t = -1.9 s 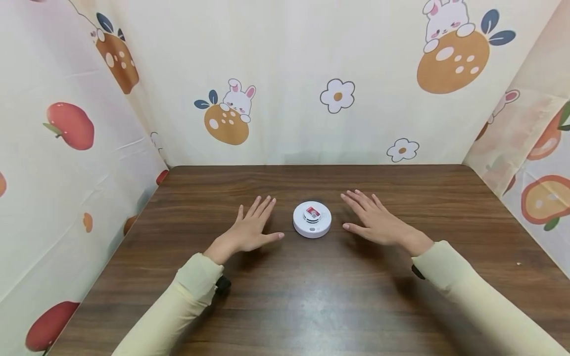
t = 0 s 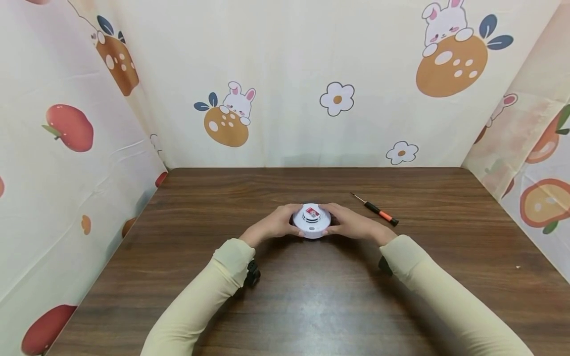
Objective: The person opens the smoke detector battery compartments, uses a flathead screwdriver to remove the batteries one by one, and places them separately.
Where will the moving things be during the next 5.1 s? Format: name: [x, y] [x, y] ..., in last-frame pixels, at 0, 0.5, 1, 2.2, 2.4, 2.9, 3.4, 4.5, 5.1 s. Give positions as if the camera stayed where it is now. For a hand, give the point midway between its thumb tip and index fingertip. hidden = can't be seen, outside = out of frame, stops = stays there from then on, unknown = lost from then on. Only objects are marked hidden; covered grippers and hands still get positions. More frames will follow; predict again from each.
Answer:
round white smoke detector: [312, 221] [312, 215] [313, 208] [314, 205] [314, 207] [314, 214] stops
left hand: [306, 221] [302, 217] [303, 213] [298, 201] [297, 201] [298, 210] [298, 213] [305, 217] [305, 218]
right hand: [321, 219] [323, 212] [328, 208] [330, 203] [330, 204] [329, 207] [328, 210] [324, 213] [324, 212]

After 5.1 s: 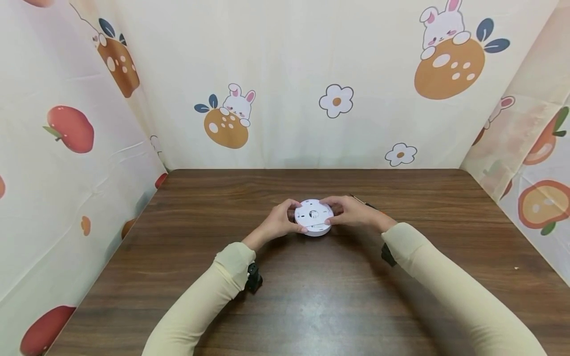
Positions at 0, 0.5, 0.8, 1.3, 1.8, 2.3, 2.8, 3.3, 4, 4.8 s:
white mounting plate cover: [313, 214] [314, 214] [314, 213] [318, 207] [337, 183] [346, 181] [351, 184] stops
right hand: [323, 213] [325, 215] [324, 210] [330, 197] [352, 178] [361, 177] [365, 180] [364, 184] [363, 185] [365, 205]

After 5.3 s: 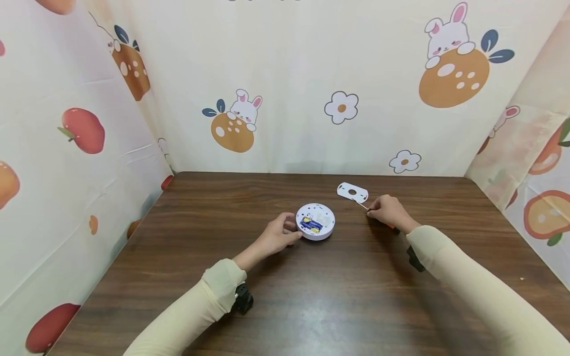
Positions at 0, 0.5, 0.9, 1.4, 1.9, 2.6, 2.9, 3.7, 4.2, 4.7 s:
black and orange screwdriver: [376, 214] [362, 210] [353, 214] [346, 216] [354, 219] [355, 225] [354, 225] [354, 221] [358, 219] [358, 219]
blue and yellow battery: [310, 228] [317, 228] [317, 229] [317, 229] [317, 229] [317, 229] [317, 229] [317, 229] [320, 226] [321, 218]
right hand: [371, 214] [356, 215] [351, 221] [349, 223] [348, 225] [348, 229] [348, 230] [350, 226] [354, 223] [354, 222]

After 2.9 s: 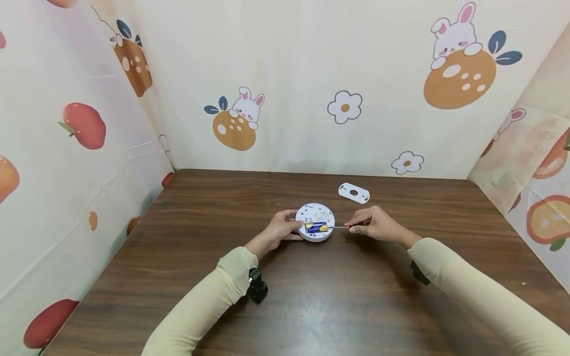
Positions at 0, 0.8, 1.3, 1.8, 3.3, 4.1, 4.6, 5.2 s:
black and orange screwdriver: [355, 225] [355, 222] [360, 220] [360, 220] [344, 208] [351, 217] stops
blue and yellow battery: [317, 229] [317, 229] [321, 226] [323, 219] [314, 212] [314, 212] [292, 210] [291, 203]
left hand: [303, 220] [303, 221] [300, 224] [300, 233] [304, 223] stops
right hand: [349, 231] [351, 227] [355, 224] [356, 223] [345, 214] [344, 222] [344, 222] [349, 219]

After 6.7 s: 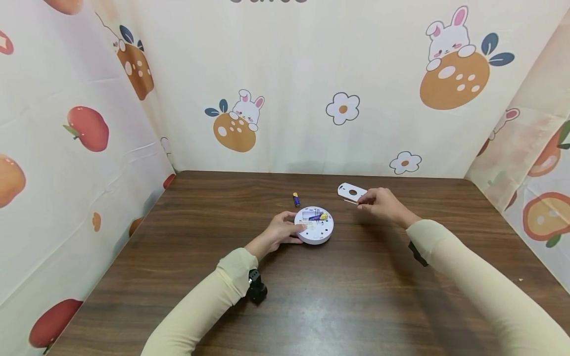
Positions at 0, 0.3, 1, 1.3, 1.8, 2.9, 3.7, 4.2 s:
blue and yellow battery: [318, 218] [318, 218] [318, 218] [318, 218] [318, 218] [315, 217] [311, 206] [309, 194]
right hand: [360, 207] [361, 210] [362, 210] [361, 210] [341, 213] [318, 219] [315, 206] [311, 195]

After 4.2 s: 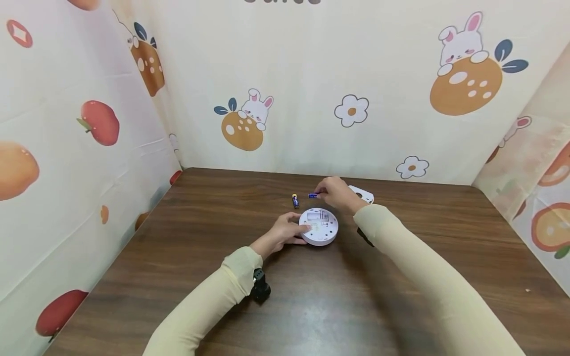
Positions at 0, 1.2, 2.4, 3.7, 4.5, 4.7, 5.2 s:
white mounting plate cover: [362, 195] [362, 195] [362, 195] [354, 193] [350, 192] [345, 198] [329, 214]
right hand: [317, 196] [318, 199] [353, 185] [353, 195] [349, 196] [342, 202] [325, 220]

